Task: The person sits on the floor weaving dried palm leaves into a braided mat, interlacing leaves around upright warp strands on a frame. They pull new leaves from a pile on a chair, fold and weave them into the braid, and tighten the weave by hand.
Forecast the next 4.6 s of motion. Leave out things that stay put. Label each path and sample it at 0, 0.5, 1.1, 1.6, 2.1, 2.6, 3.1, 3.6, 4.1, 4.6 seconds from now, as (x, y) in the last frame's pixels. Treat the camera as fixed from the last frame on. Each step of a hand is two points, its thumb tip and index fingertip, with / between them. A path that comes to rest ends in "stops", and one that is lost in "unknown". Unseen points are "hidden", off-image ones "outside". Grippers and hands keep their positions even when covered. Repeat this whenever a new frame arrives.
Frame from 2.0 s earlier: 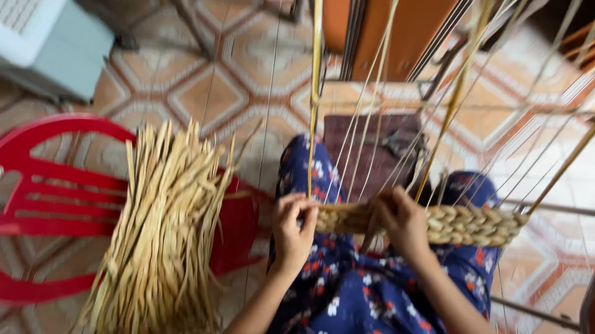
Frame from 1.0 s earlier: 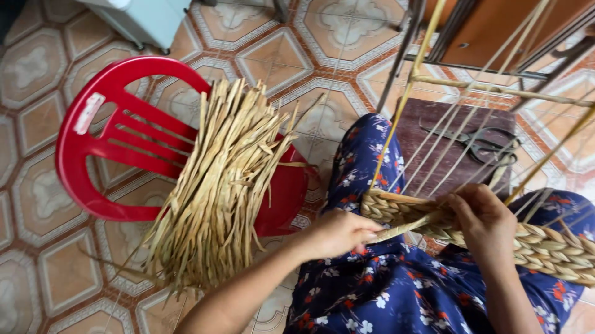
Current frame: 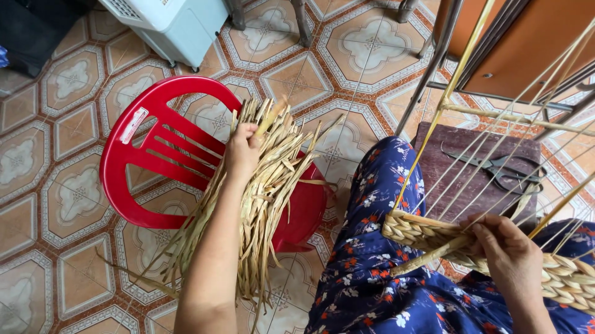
weaving frame with braided mat: (497, 252) (510, 262) (495, 251) (495, 259) (531, 268) (538, 267) (530, 264) stops
bent dried palm leaf: (244, 162) (283, 193) (258, 178) (276, 194) stops
long dried palm leaf: hidden hidden hidden hidden hidden (341, 218) (333, 203) (330, 220) (330, 221) (328, 235)
left hand: (255, 136)/(253, 132) (365, 159)/(366, 156) (271, 156)/(269, 153) (232, 132)/(235, 133) unknown
right hand: (477, 229)/(474, 221) (492, 233)/(491, 224) (477, 229)/(475, 218) (476, 235)/(474, 219) (483, 233)/(482, 217) (488, 249)/(492, 246) (474, 256)/(480, 252) (473, 212)/(475, 213) (452, 222)/(459, 216) (456, 218)/(452, 214)

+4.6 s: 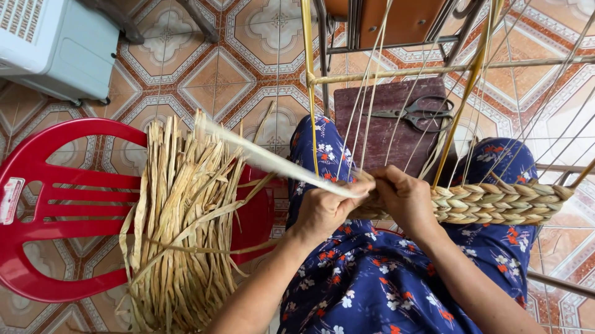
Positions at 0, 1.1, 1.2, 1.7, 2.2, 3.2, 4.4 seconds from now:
weaving frame with braided mat: (442, 201) (441, 203) (443, 202) (438, 203) (434, 204) (435, 207) (432, 209)
long dried palm leaf: (260, 246) (249, 231) (253, 213) (266, 172) (272, 146) (253, 241) (299, 257)
left hand: (370, 196)/(371, 186) (351, 190)/(349, 187) (350, 188)/(345, 187) (361, 194)/(353, 187) (331, 168)/(345, 177) (335, 205)/(337, 189) (339, 203)/(338, 191)
right hand: (376, 182)/(371, 179) (375, 180)/(377, 177) (381, 178)/(382, 174) (364, 187)/(366, 178) (367, 182)/(370, 179) (360, 185)/(362, 182) (345, 190)/(341, 187)

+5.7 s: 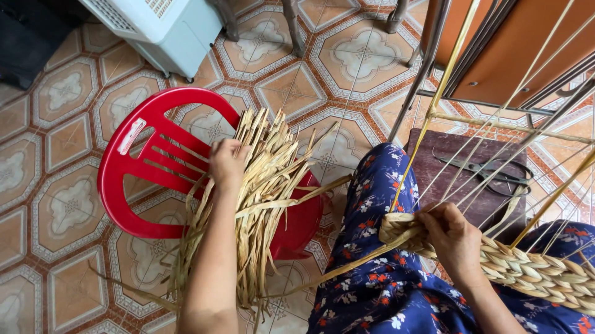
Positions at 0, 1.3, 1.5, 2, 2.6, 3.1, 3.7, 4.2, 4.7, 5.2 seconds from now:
weaving frame with braided mat: (502, 260) (503, 268) (521, 267) (523, 263) (522, 261) (523, 260) (527, 264) (517, 263) stops
long dried palm leaf: (325, 277) (341, 275) (348, 270) (364, 258) hidden hidden (314, 220) (353, 193) (310, 165) (320, 194)
broad dried palm leaf: hidden (302, 193) (308, 230) (300, 229) (301, 219) (308, 223) (300, 221) (289, 235) (289, 257) (368, 241)
left hand: (242, 145)/(235, 146) (409, 202)/(411, 190) (427, 224)/(434, 213) (421, 215)/(427, 208) (426, 217)/(421, 212) (420, 240)/(413, 215) (396, 203)/(393, 197) (416, 207)/(421, 207) (402, 191)/(421, 179) (390, 213)/(380, 205)
right hand: (423, 217)/(426, 215) (419, 222)/(423, 223) (430, 220)/(430, 219) (436, 234)/(440, 228) (433, 241)/(437, 234) (433, 208)/(434, 210) (415, 221)/(417, 207) (427, 214)/(431, 209) (418, 204)/(413, 200) (417, 205)/(419, 202)

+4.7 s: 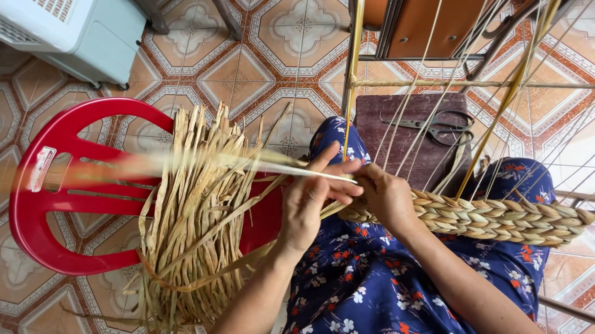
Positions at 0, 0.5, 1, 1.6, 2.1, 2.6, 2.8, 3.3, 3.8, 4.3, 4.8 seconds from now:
weaving frame with braided mat: (458, 215) (460, 215) (460, 214) (462, 216) (457, 219) (452, 229) (445, 224) (451, 218) (454, 225) (454, 228) (433, 255)
long dried palm leaf: (237, 164) (263, 190) (267, 172) (263, 191) (306, 232) (314, 254) (313, 247) (319, 235) (325, 241) (338, 232) (319, 241)
broad dried palm leaf: (244, 262) (320, 226) (253, 237) (240, 156) (288, 60) (335, 19) (324, 138) (220, 181) (264, 167) (247, 173) (226, 191)
left hand: (324, 174)/(343, 156) (336, 193)/(325, 188) (348, 199)/(346, 182) (340, 184)/(331, 177) (338, 186)/(335, 183) (334, 177)/(348, 172) (307, 173)/(316, 176) (228, 173)/(243, 172) (335, 190)/(340, 190) (333, 186)/(344, 186) (311, 201)/(318, 200)
right hand: (362, 178)/(357, 175) (360, 179)/(362, 177) (370, 179)/(370, 169) (347, 191)/(351, 178) (355, 181)/(365, 171) (342, 183)/(342, 179) (341, 187)/(344, 183) (333, 189)/(342, 185) (350, 186)/(352, 169) outside (588, 221)/(572, 205)

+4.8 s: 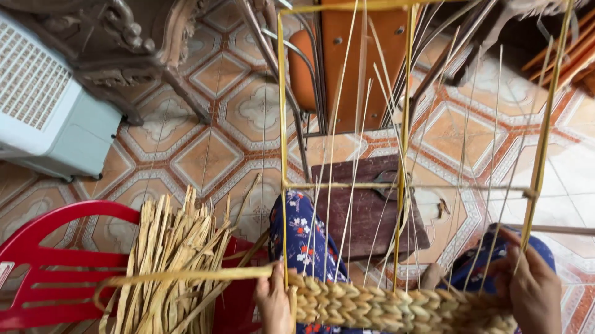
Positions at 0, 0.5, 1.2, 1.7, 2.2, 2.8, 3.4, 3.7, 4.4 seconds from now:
weaving frame with braided mat: (398, 306) (400, 278) (403, 258) (404, 263) (405, 259) (404, 255) stops
long dried palm leaf: (293, 311) (302, 298) (305, 298) (291, 319) (294, 320) (295, 316) (291, 326) (289, 259) (260, 254)
broad dried palm leaf: (191, 276) (202, 248) (216, 220) (227, 201) (224, 213) (228, 245) (227, 240) stops
left hand: (277, 269)/(285, 267) (285, 241)/(293, 242) (297, 224)/(302, 223) (302, 234)/(300, 234) (299, 236)/(294, 239) (276, 240)/(281, 237) (316, 258)/(301, 257) (299, 247)/(294, 246) (267, 254)/(259, 253)
right hand: (515, 249)/(502, 234) (505, 214)/(490, 203) (505, 196)/(489, 188) (512, 196)/(496, 187) (510, 196)/(498, 188) (426, 221)/(413, 216) (309, 225)/(304, 221) (308, 227)/(309, 226) (294, 224)/(305, 225)

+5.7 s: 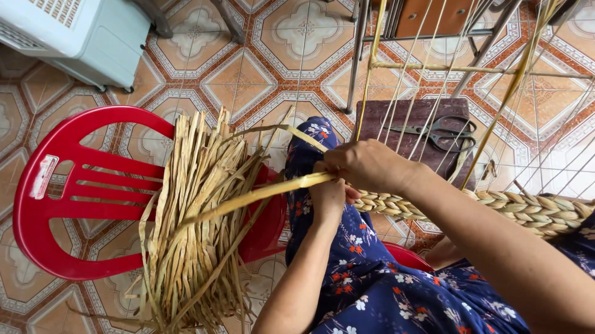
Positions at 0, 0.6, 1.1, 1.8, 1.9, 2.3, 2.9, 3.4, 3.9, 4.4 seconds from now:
long dried palm leaf: (279, 127) (312, 115) (396, 116) (467, 240) (473, 246) (422, 279) (397, 259) (404, 255) (416, 246) (471, 185)
broad dried palm leaf: (256, 196) (286, 192) (277, 160) (267, 164) (277, 195) (333, 230) (307, 195) (478, 172) (490, 218) (523, 237)
left hand: (338, 168)/(346, 172) (346, 167)/(350, 165) (351, 170)/(354, 162) (346, 171)/(342, 161) (346, 174)/(347, 159) (357, 165)/(361, 169) (354, 163)/(356, 162) (365, 170)/(367, 168) (364, 158)/(370, 162) (368, 165)/(368, 165)
right hand: (330, 173)/(329, 171) (368, 159)/(365, 143) (359, 157)/(359, 154) (432, 214)/(420, 207) (434, 223)/(425, 214) (399, 259)/(384, 240) (375, 170)/(372, 169) (438, 173)/(441, 151) (405, 221)/(404, 206) (392, 168)/(381, 164)

